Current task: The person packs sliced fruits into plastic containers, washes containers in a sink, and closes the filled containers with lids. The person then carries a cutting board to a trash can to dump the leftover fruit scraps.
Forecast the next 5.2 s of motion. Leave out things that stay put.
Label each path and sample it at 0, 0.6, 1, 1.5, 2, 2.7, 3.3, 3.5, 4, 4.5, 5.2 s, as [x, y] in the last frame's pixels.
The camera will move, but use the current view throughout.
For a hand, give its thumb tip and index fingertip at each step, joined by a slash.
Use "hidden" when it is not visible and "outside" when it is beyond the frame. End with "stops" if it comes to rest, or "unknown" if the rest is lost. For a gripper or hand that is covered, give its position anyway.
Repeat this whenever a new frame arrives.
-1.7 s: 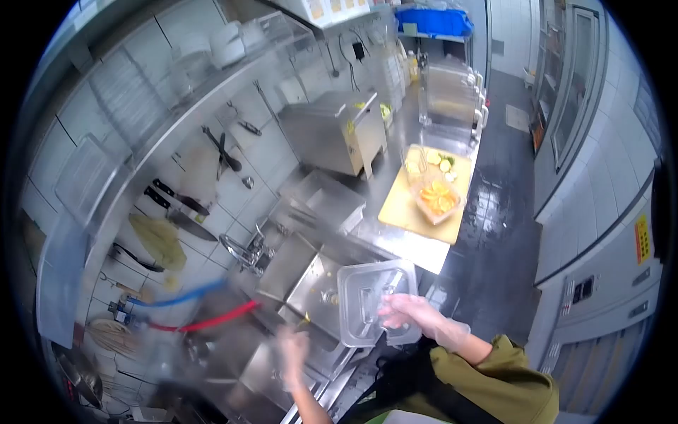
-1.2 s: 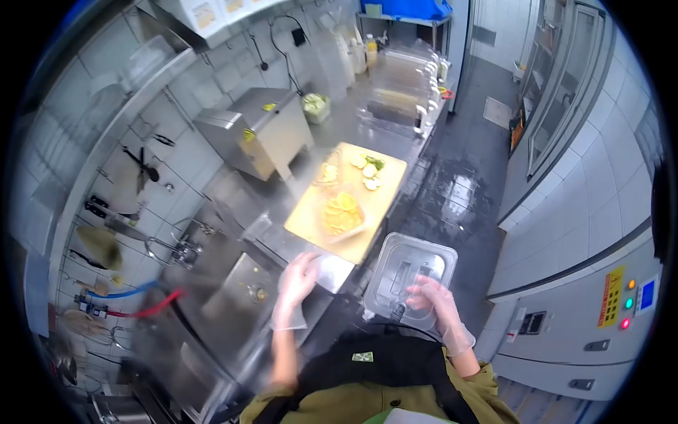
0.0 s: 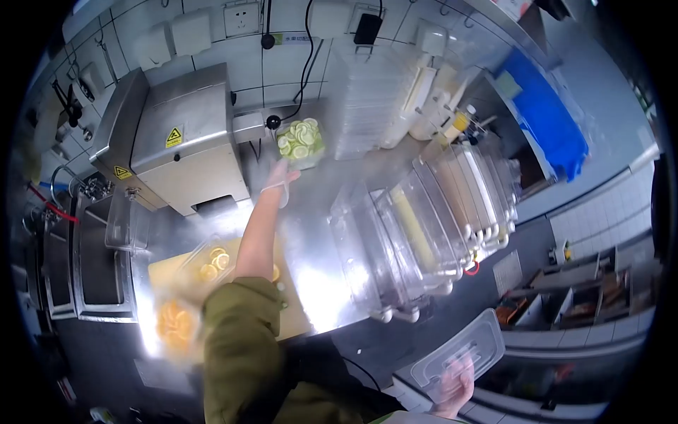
clear plastic lid: [459, 355] [475, 304] [453, 312] [280, 366] [180, 364] [182, 348] [126, 318] stops
clear container of lime slices: [301, 143] [305, 160] [265, 203] [97, 291] [127, 327] stops
left hand: [285, 156]/[286, 159] [286, 178]/[283, 164] [231, 237]/[231, 208] [81, 317]/[81, 293] [105, 325]/[114, 309] [112, 307]/[130, 297] [108, 318]/[113, 309] [122, 323]/[121, 311] [119, 314]/[118, 305] [123, 309]/[122, 305] [124, 310]/[125, 307]
right hand: [468, 375]/[466, 349] [486, 323]/[479, 301] [464, 331]/[454, 305] [295, 392]/[296, 359] [179, 392]/[192, 361] [185, 363]/[195, 350] [138, 323]/[143, 310] [137, 326]/[134, 303] [130, 312]/[126, 294] [132, 315]/[130, 294] [129, 315]/[123, 295]

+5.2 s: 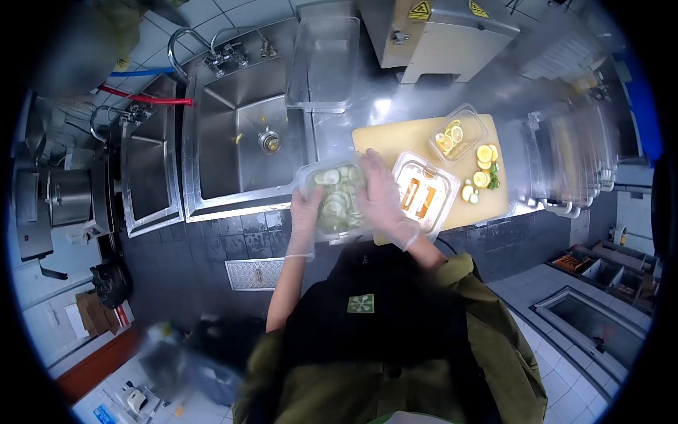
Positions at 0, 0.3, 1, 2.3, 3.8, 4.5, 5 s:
clear plastic lid: [335, 199] [335, 187] [330, 179] [317, 181] [338, 179] stops
clear container of lime slices: [335, 202] [337, 192] [335, 184] [342, 190] [337, 183] stops
lidded container of orange slices: [423, 195] [418, 197] [424, 199] [431, 202] [431, 202] [440, 193] [443, 200]
clear container of lemon slices: [458, 132] [458, 132] [458, 132] [458, 132] [457, 135] [433, 197] [417, 200]
left hand: [319, 187]/[313, 184] [313, 178]/[314, 178] [315, 170]/[301, 163] [311, 216]/[308, 224] [360, 208]/[354, 186] [405, 201]/[396, 184] [406, 197]/[403, 188]
right hand: [361, 187]/[365, 158] [428, 209]/[450, 194] [447, 211]/[447, 211] [408, 176]/[379, 190] [465, 159]/[461, 156] [456, 201]/[452, 196] [460, 193]/[464, 183]

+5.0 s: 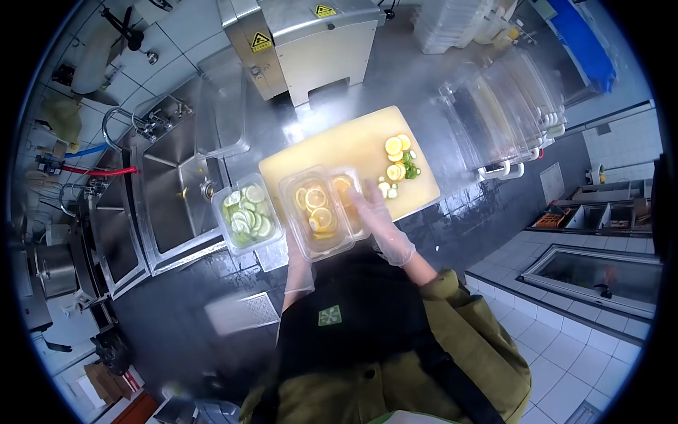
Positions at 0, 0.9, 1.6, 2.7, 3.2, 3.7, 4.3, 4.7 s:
lidded container of orange slices: [341, 205] [400, 105] [410, 70] stops
clear container of lemon slices: [316, 212] [381, 105] [401, 61] [407, 53] stops
pale yellow cutting board: [350, 177] [350, 177] [350, 177] [348, 181] [369, 169] [366, 169] [361, 173] [369, 171]
left hand: [301, 212]/[303, 205] [372, 85]/[371, 90] [388, 51]/[395, 55] [301, 228]/[292, 240] [347, 227]/[327, 232] [343, 250]/[336, 243] [354, 313]/[350, 307] [347, 320]/[345, 314]
right hand: [350, 194]/[361, 182] [416, 101]/[419, 108] [425, 71]/[424, 74] [425, 157]/[429, 162] [428, 149]/[429, 146] [428, 147]/[426, 146] [444, 157]/[442, 156] [463, 192]/[461, 189]

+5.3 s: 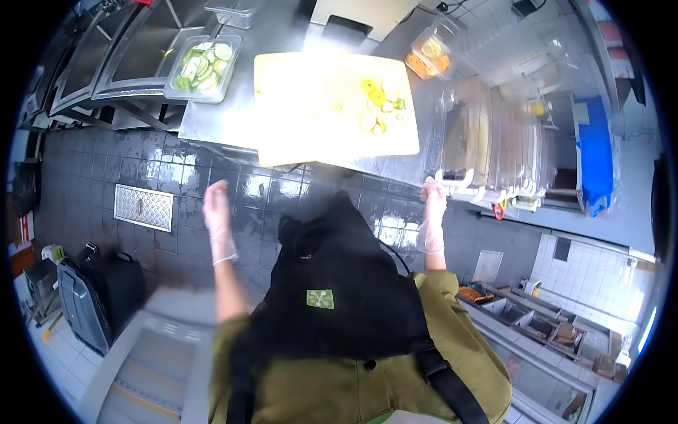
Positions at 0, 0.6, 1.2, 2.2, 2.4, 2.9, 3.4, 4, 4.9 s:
pale yellow cutting board: [336, 107] [337, 103] [335, 106] [199, 241] [151, 256] [74, 266] [47, 280] [38, 277] [44, 291]
left hand: [219, 188]/[223, 183] [266, 143]/[261, 153] [246, 141]/[256, 158] [177, 342]/[192, 330] [165, 356]/[180, 345] [121, 346]/[134, 337] [75, 324]/[82, 314] [26, 252]/[32, 254] unknown
right hand: [429, 182]/[427, 180] [415, 122]/[416, 131] [427, 106]/[414, 119] [282, 171]/[286, 182] [181, 171]/[193, 179] [45, 194]/[54, 192] unknown

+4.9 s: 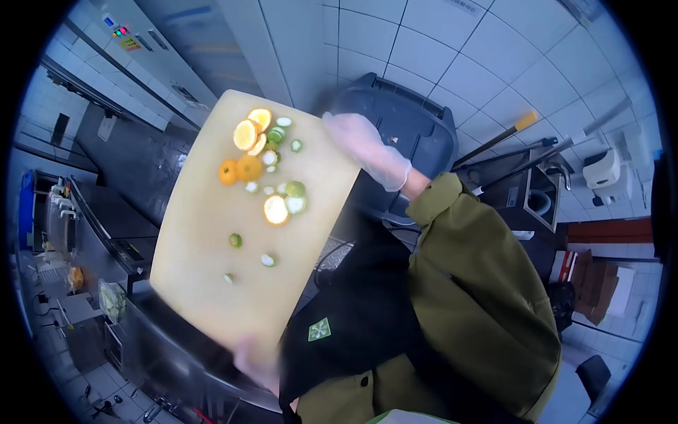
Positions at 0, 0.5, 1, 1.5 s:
pale yellow cutting board: [254, 220] [256, 235] [262, 252] [283, 246]
dark gray trash can lid: [397, 138] [397, 138] [396, 146] [424, 92]
left hand: [263, 346]/[244, 334] [257, 359]/[254, 334] [272, 362]/[267, 341] [266, 343]/[265, 328]
right hand: [328, 115]/[332, 134] [367, 100]/[344, 117] [407, 218]/[407, 219] [467, 130]/[466, 134]

